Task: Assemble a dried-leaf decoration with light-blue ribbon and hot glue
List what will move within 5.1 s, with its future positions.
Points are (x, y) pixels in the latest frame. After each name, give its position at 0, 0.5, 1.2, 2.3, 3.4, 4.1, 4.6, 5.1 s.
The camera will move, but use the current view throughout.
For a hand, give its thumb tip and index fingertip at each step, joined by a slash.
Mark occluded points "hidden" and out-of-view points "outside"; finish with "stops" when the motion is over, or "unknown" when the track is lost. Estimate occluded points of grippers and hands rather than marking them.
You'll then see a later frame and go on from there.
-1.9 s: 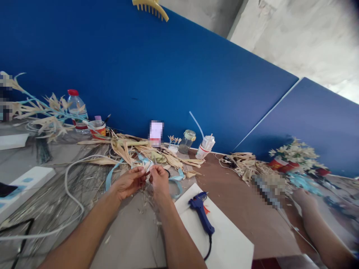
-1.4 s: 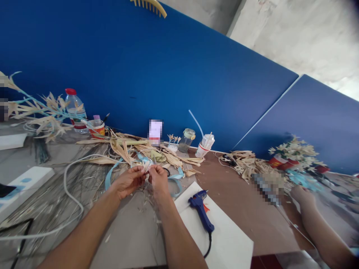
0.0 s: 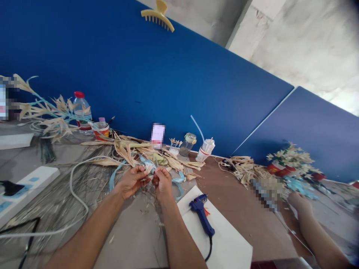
blue hot glue gun: (201, 213) (201, 213) (201, 213) (207, 196) (158, 186) stops
small dried-leaf flower: (149, 170) (145, 165) stops
right hand: (156, 170)/(157, 172) (157, 168)/(159, 171) (205, 213)/(207, 209) (210, 196)/(202, 196) (160, 190)/(157, 188) (161, 189)/(159, 190) stops

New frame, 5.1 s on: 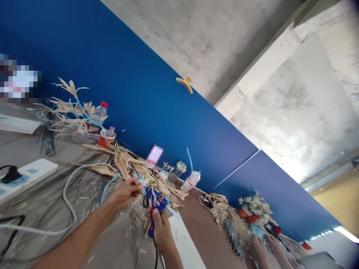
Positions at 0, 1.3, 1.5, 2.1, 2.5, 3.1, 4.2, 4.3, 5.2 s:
blue hot glue gun: (156, 204) (179, 241) (182, 248) stops
small dried-leaf flower: (142, 183) (145, 183) (146, 184) (146, 185) (146, 187) (147, 189) (150, 189) (152, 188) (152, 186)
left hand: (144, 186)/(137, 185) (145, 188)/(138, 185) (146, 188)/(138, 186) (146, 189)/(139, 187) (146, 190)/(140, 189) (143, 192)/(144, 191) (150, 190)/(147, 194) stops

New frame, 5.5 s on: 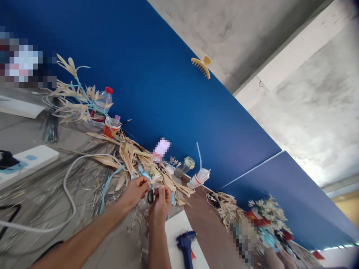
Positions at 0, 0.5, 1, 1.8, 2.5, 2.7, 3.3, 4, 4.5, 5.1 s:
left hand: (153, 182)/(150, 186) (154, 182)/(151, 187) (156, 187)/(151, 192) (157, 187)/(151, 190) (155, 187)/(150, 190) (155, 185)/(151, 189) (155, 184)/(149, 189) (155, 183)/(150, 186) (156, 188)/(153, 188) (156, 191)/(152, 188)

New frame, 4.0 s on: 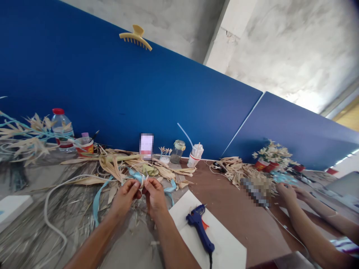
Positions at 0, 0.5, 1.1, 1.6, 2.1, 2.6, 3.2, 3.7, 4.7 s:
left hand: (142, 183)/(141, 187) (144, 186)/(143, 187) (145, 189)/(141, 188) (142, 187)/(142, 189) (143, 189)/(141, 190) (143, 190)/(141, 192) (143, 187)/(138, 190) (140, 184)/(138, 187) unknown
right hand: (144, 182)/(145, 185) (145, 181)/(145, 182) (144, 181)/(144, 182) (145, 183)/(143, 179) (142, 189)/(142, 187) (141, 188)/(143, 189) (143, 186)/(144, 181) stops

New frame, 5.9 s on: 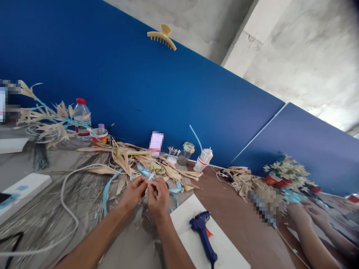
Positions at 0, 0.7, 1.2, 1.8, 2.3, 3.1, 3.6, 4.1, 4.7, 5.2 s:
small dried-leaf flower: (150, 179) (152, 180) (151, 180) (152, 181) (153, 183) (155, 185) (155, 188) (154, 189) (151, 182) (147, 182)
right hand: (151, 185)/(147, 185) (160, 180)/(155, 181) (150, 187)/(145, 186) (156, 179)/(156, 181) (156, 184)/(158, 183) (159, 182)/(157, 179) (155, 185)/(156, 186) (152, 186)/(153, 188) (155, 182)/(154, 180) (148, 188)/(143, 188)

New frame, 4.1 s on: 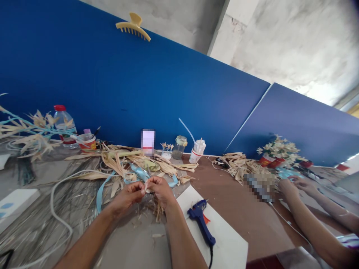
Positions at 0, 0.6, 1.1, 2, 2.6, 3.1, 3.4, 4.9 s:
small dried-leaf flower: (148, 187) (144, 181) (140, 182) (138, 178) (138, 175) (137, 175) (140, 180) hidden
left hand: (147, 190)/(143, 193) (145, 181)/(140, 186) (142, 180)/(139, 183) (138, 180)/(136, 182) (140, 178)/(140, 180) (138, 178)/(139, 181) (142, 184)/(141, 188) unknown
right hand: (145, 185)/(147, 186) (147, 180)/(147, 178) (141, 187)/(136, 188) (156, 178)/(156, 173) (152, 177)/(152, 174) (152, 176)/(153, 173) (151, 175)/(148, 177) (155, 173)/(152, 186)

